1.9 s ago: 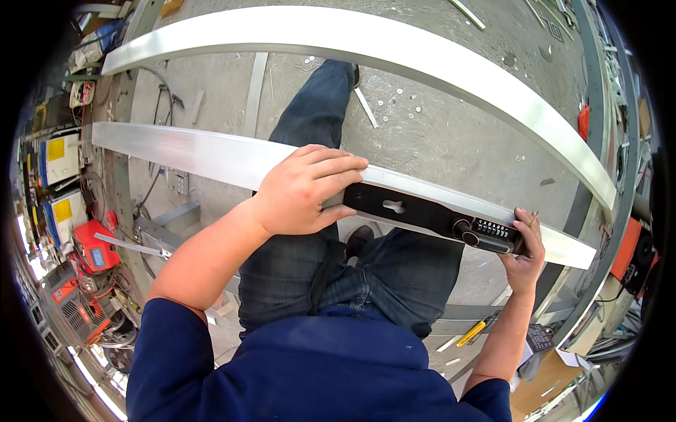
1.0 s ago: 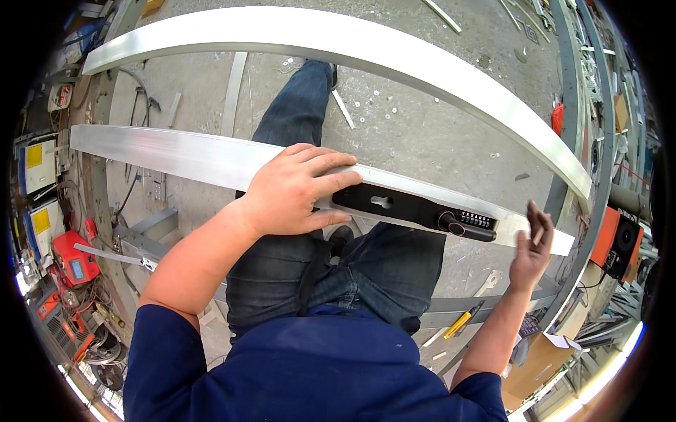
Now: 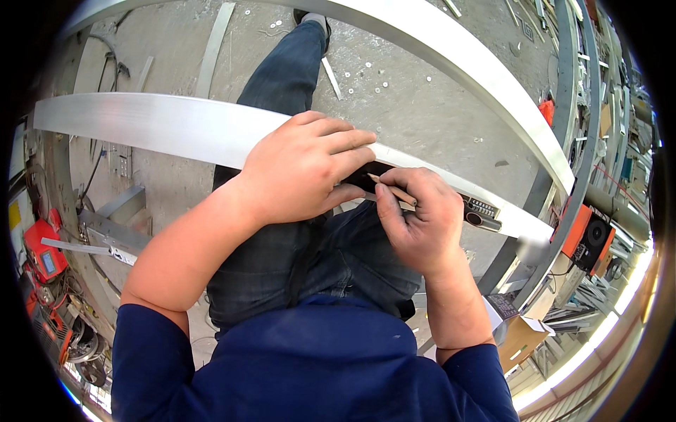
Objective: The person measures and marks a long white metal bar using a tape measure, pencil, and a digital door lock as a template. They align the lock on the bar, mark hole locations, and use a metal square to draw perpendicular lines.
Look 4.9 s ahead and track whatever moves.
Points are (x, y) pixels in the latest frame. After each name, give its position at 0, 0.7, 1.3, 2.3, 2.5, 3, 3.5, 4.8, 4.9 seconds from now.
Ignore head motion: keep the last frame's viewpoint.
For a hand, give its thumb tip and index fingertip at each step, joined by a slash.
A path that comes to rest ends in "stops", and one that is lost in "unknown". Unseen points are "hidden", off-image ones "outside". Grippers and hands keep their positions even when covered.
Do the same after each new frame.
wooden pencil: (394, 190) (386, 190) (409, 196) (379, 195) (379, 195) (430, 205) (460, 218) (499, 235) (496, 235)
left hand: (354, 190)/(368, 153) (351, 191)/(367, 155) (342, 191)/(364, 155) (336, 188)/(364, 155) unknown
right hand: (380, 190)/(385, 181) (371, 187)/(379, 187) (393, 196)/(402, 188) (367, 195)/(377, 188) (367, 195)/(377, 189) (412, 200)/(421, 193) (448, 219)/(456, 205) (492, 233)/(501, 230) (489, 232)/(499, 228)

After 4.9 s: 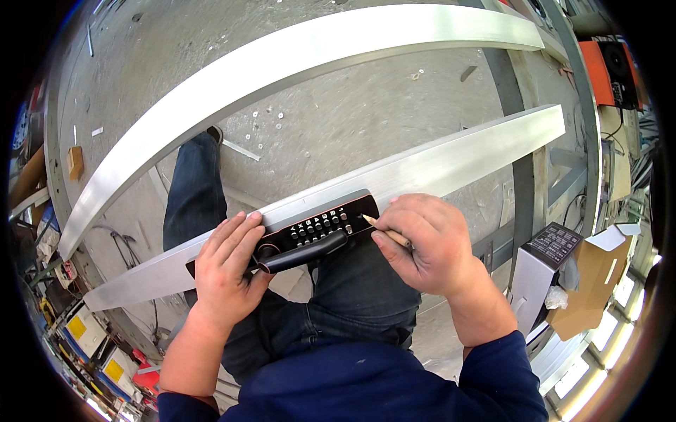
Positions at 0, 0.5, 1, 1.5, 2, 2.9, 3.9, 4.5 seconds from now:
wooden pencil: (388, 231) (375, 232) (374, 233) (417, 213) (375, 228) hidden (385, 226) hidden
right hand: (375, 233)/(382, 222) (366, 230)/(368, 221) (363, 231)/(369, 222) (405, 214)/(414, 211) (369, 237)/(370, 228) (367, 233)/(370, 228) (376, 231)/(382, 224) (368, 236)/(370, 227)

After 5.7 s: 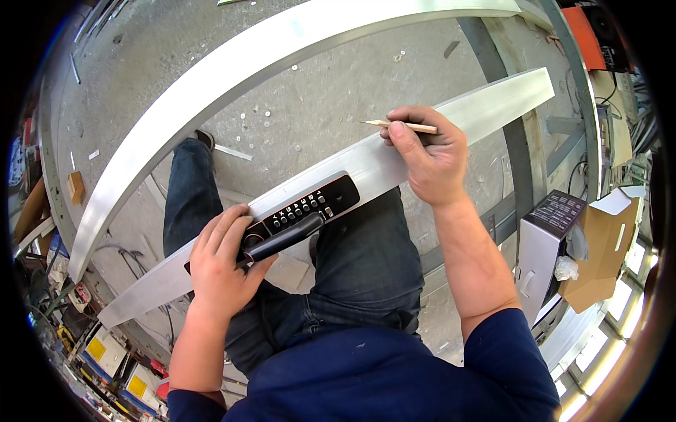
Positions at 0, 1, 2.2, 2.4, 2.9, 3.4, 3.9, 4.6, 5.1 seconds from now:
black digital keypad door lock: (270, 229) (145, 284) (148, 285) (149, 285) (166, 302) (260, 328) (254, 322) stops
wooden pencil: (402, 126) (375, 180) (373, 183) (381, 175) (420, 186) (330, 311) (226, 238) (223, 242) (222, 242)
left hand: (262, 253)/(248, 220) (156, 294)/(152, 291) unknown
right hand: (390, 125)/(387, 120) (362, 181)/(364, 180) (362, 181)/(363, 180) (369, 178)/(368, 176) (393, 184)/(386, 169) (321, 327)/(309, 313) (220, 247)/(220, 239) (216, 248)/(218, 244) unknown

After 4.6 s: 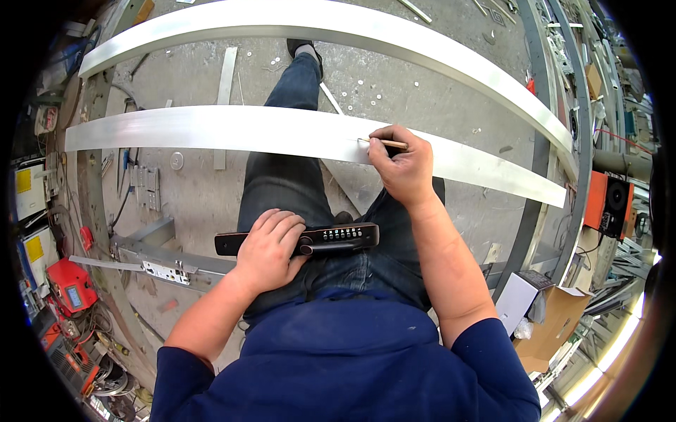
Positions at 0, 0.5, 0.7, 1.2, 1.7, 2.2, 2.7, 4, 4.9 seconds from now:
black digital keypad door lock: (300, 241) (299, 241) (299, 241) (294, 239) (288, 237) (335, 258) (339, 254) (330, 246) (317, 234)
wooden pencil: (383, 142) (383, 142) (382, 141) (379, 144) (382, 204) (397, 253) (418, 250) (385, 234) (392, 228)
red tape measure: (87, 237) (87, 237) (87, 237) (87, 237) (87, 237) (87, 237) (87, 237) (89, 205) (249, 247)

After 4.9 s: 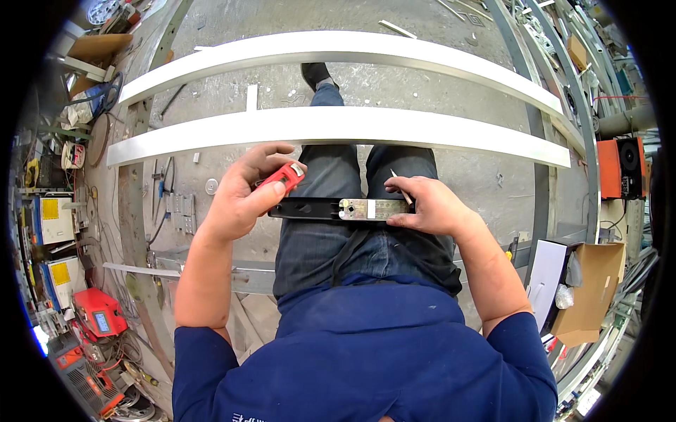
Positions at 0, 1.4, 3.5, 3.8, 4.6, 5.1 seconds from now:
wooden pencil: (401, 188) (384, 182) (430, 186) stops
red tape measure: (282, 179) (381, 204) (406, 216) (403, 217) (402, 218) (427, 205)
left hand: (281, 187)/(288, 152) (320, 208)/(316, 205) (272, 218)/(268, 218) (275, 213)/(272, 215) (278, 214)/(271, 216) (267, 216)/(263, 218)
right hand: (394, 223)/(389, 186) (381, 221)/(378, 193) (436, 221)/(424, 198) (438, 223)/(428, 197) (433, 223)/(427, 198) (430, 216)/(428, 200)

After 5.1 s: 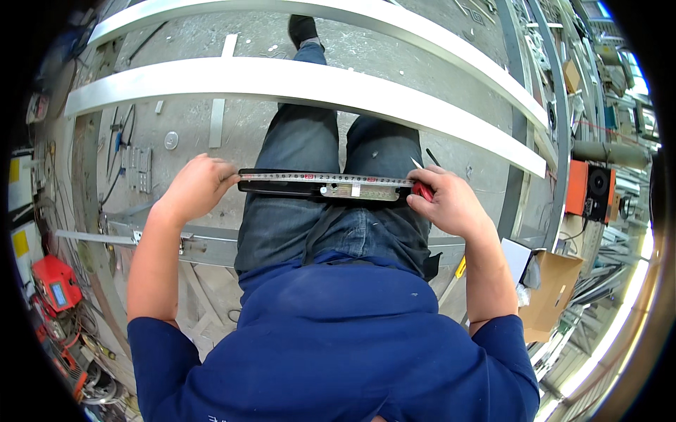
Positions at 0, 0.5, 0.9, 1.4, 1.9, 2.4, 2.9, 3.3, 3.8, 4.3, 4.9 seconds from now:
wooden pencil: (420, 169) (422, 176) (419, 170) (418, 164) (477, 135) (481, 121) (477, 120) (478, 118) (477, 117) (475, 118) (436, 177)
red tape measure: (423, 191) (423, 197) (421, 191) (419, 185) (482, 146) (484, 133) (480, 134) (482, 133) (479, 132) (476, 133) (443, 203)
left hand: (234, 179)/(229, 181) (229, 179)/(223, 181) (228, 180)/(222, 182) (226, 181)/(221, 182) (317, 97)/(309, 95) (344, 86)/(339, 84) (341, 86)/(336, 85) (340, 87)/(332, 86) (337, 86)/(330, 86) (334, 84)/(328, 85) (379, 180)/(384, 170)
right hand: (414, 200)/(413, 182) (415, 203)/(415, 189) (418, 193)/(416, 185) (416, 188)/(414, 180) (472, 144)/(471, 141) (475, 132)/(475, 131) (470, 133)/(471, 132) (470, 131)/(470, 131) (468, 129)/(468, 128) (466, 130)/(466, 129) (431, 203)/(433, 187)

